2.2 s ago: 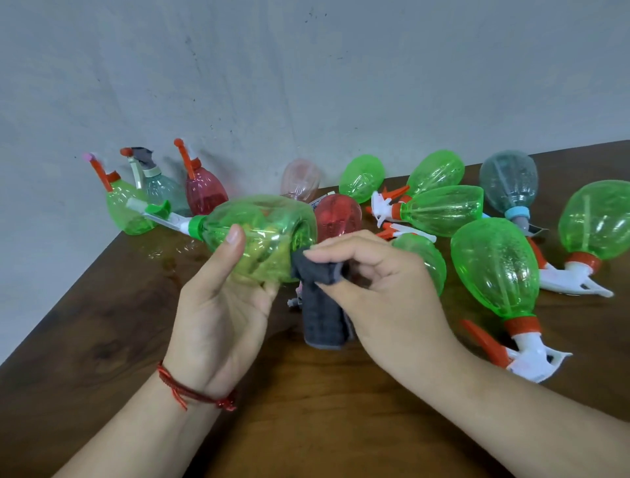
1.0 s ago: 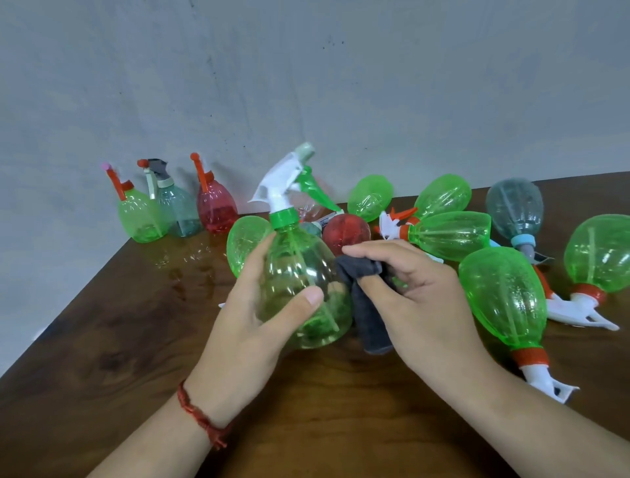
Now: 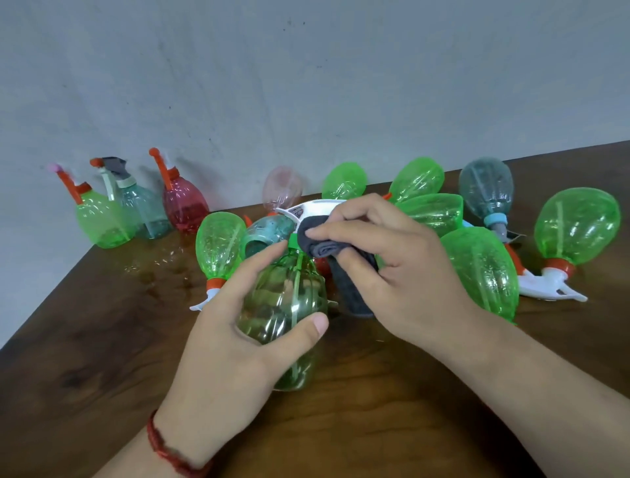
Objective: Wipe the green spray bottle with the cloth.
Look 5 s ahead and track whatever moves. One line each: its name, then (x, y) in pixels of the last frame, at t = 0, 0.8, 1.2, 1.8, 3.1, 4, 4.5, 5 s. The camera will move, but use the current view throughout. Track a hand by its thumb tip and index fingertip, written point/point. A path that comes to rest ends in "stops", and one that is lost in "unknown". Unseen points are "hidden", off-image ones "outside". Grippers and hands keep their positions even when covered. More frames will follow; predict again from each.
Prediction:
green spray bottle with green trigger: (285, 301) (297, 307) (277, 293) (273, 291) (269, 267) (290, 290) (299, 299) (298, 294)
dark gray cloth: (337, 261) (330, 256) (334, 270) (362, 267) (334, 287) (362, 244) (353, 232) (356, 240)
left hand: (333, 330)/(298, 247) (334, 340)/(306, 252) (313, 319)/(281, 238) (306, 320)/(278, 237) (256, 268)/(265, 247) (316, 325)/(298, 246) (320, 333)/(308, 257) (302, 312)/(295, 248)
right hand: (348, 247)/(316, 230) (350, 245)/(318, 224) (347, 262)/(319, 256) (369, 237)/(347, 217) (334, 263)/(314, 240) (371, 221)/(351, 197) (381, 229)/(341, 216) (390, 234)/(356, 235)

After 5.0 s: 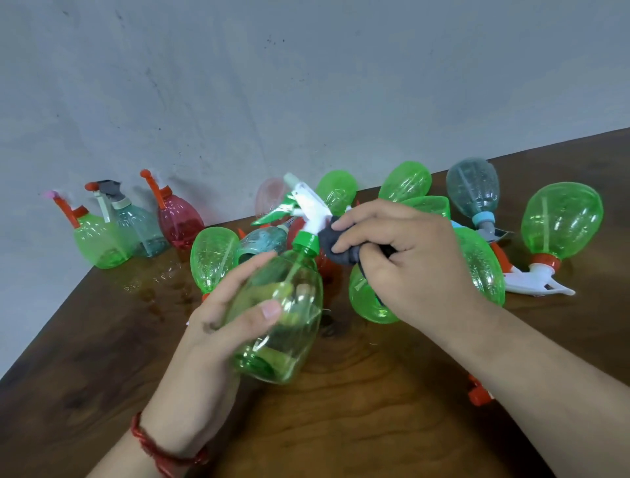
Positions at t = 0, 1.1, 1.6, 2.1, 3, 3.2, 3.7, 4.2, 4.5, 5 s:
green spray bottle with green trigger: (282, 306) (227, 266) (137, 250) (73, 271) (85, 255) stops
dark gray cloth: (340, 248) (326, 296) (214, 302) (145, 292) (267, 304) (287, 302) (284, 325) (282, 339) (289, 330) (322, 287)
green spray bottle with orange trigger: (215, 259) (215, 259) (215, 259) (215, 259) (215, 259) (215, 259) (204, 266) (132, 342) (206, 295) (263, 250)
left hand: (288, 323)/(281, 260) (223, 268)/(222, 237) (159, 261)/(120, 230) (93, 277)/(62, 266) (169, 298)/(192, 273) (157, 290)/(206, 253) (175, 270)/(222, 241) (120, 387)/(131, 316) (232, 304)/(203, 289) (280, 307)/(240, 228)
right hand: (372, 241)/(339, 244) (337, 266)/(305, 250) (208, 269)/(172, 230) (136, 263)/(102, 240) (267, 269)/(247, 266) (291, 273)/(273, 263) (282, 300)/(264, 286) (280, 309)/(262, 301) (285, 302)/(270, 285) (327, 252)/(312, 236)

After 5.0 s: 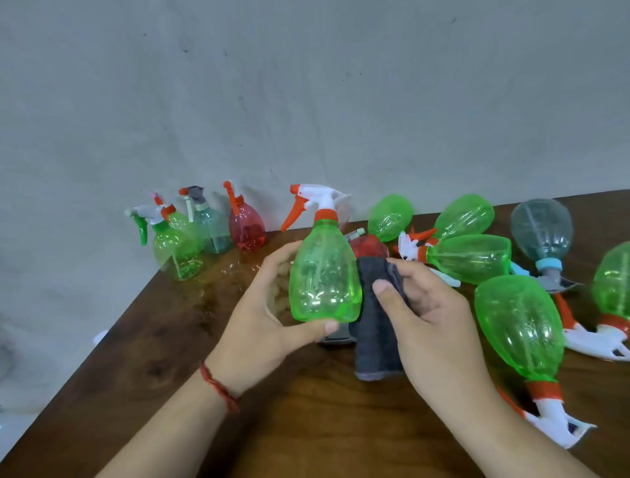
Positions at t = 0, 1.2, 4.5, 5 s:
dark gray cloth: (375, 317) (375, 317) (385, 312) (390, 300)
green spray bottle with orange trigger: (325, 273) (332, 321) (344, 322) (350, 327)
left hand: (333, 327)/(307, 251) (340, 287)/(335, 308) (369, 374)/(337, 273) (366, 375)/(350, 278)
right hand: (383, 285)/(372, 270) (391, 298)/(353, 292) (398, 293)/(364, 278) (393, 284)/(375, 260)

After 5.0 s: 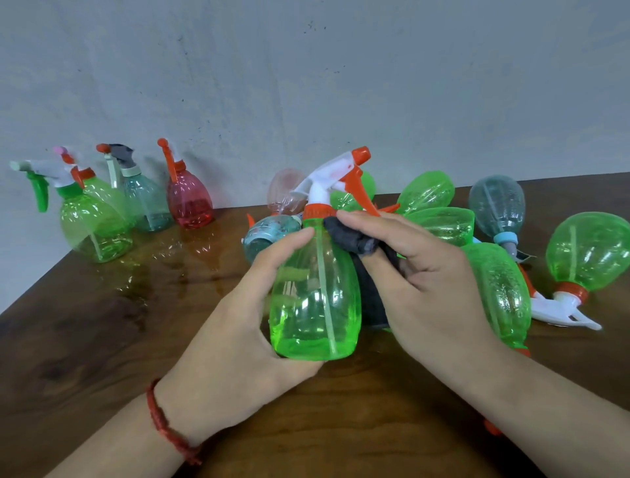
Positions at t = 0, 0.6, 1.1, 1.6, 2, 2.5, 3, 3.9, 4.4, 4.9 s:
dark gray cloth: (361, 266) (311, 298) (353, 273) (349, 267) (309, 300) (353, 272) (337, 275) (363, 276) (342, 272) (325, 298)
green spray bottle with orange trigger: (315, 294) (270, 261) (307, 282) (306, 291) (264, 257) (301, 275) (297, 279) (309, 279) (299, 280) (271, 260)
left hand: (332, 356)/(314, 238) (316, 324)/(267, 213) (333, 338)/(295, 223) (322, 343)/(311, 235) (301, 307)/(261, 214) (330, 335)/(283, 216) (321, 330)/(296, 228) (337, 350)/(296, 223) (331, 332)/(291, 226) (315, 316)/(266, 213)
right hand: (364, 248)/(345, 218) (347, 284)/(300, 276) (362, 255)/(330, 227) (366, 257)/(331, 231) (337, 290)/(296, 280) (359, 248)/(334, 220) (362, 266)/(322, 248) (362, 244)/(341, 219) (363, 263)/(324, 238) (349, 281)/(302, 266)

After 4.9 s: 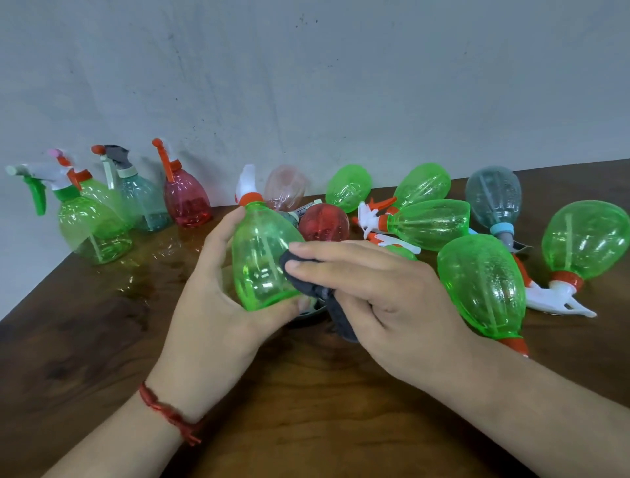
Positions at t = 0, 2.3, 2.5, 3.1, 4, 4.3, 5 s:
dark gray cloth: (320, 293) (324, 273) (310, 298) (361, 272) (320, 285) (363, 267) (331, 267)
green spray bottle with orange trigger: (266, 256) (288, 272) (260, 258) (310, 274) (273, 260) (316, 280) (293, 270)
left hand: (311, 311)/(260, 210) (324, 326)/(276, 217) (322, 315)/(255, 210) (333, 341)/(296, 225) (314, 316)/(267, 215) (341, 344)/(298, 224) (328, 322)/(279, 217)
right hand: (343, 275)/(296, 262) (350, 266)/(306, 247) (340, 279)/(293, 268) (358, 238)/(334, 211) (346, 278)/(297, 256) (361, 239)/(332, 214) (354, 263)/(312, 238)

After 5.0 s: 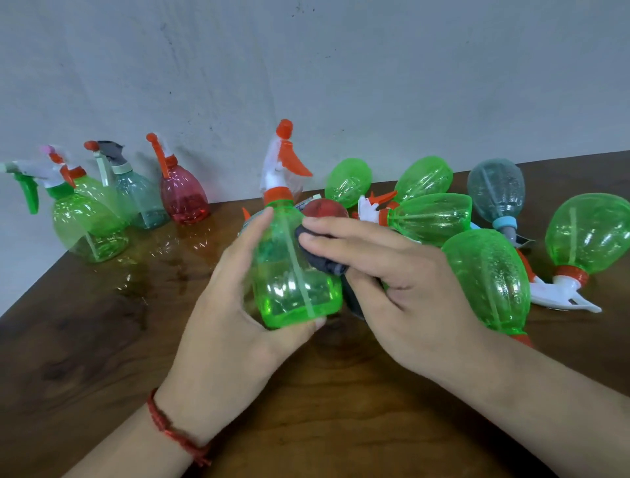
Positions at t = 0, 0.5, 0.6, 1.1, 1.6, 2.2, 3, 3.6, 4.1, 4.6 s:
dark gray cloth: (331, 265) (346, 257) (359, 241) (351, 244) (320, 284) (340, 260) (360, 267) (320, 291) (366, 261) (310, 299)
green spray bottle with orange trigger: (292, 268) (307, 273) (324, 280) (320, 284) (282, 262) (303, 272) (309, 277) (267, 258) (315, 276) (256, 247)
left hand: (329, 321)/(277, 213) (333, 328)/(287, 216) (345, 345)/(303, 221) (341, 350)/(310, 232) (325, 318)/(274, 214) (332, 331)/(288, 222) (329, 349)/(303, 227) (319, 308)/(258, 209) (333, 349)/(299, 227) (297, 298)/(243, 205)
right hand: (355, 260)/(312, 235) (360, 251)/(320, 224) (365, 236)/(333, 210) (364, 244)/(327, 219) (350, 273)/(298, 253) (361, 254)/(318, 231) (366, 240)/(331, 209) (346, 278)/(295, 257) (367, 236)/(334, 207) (337, 281)/(287, 273)

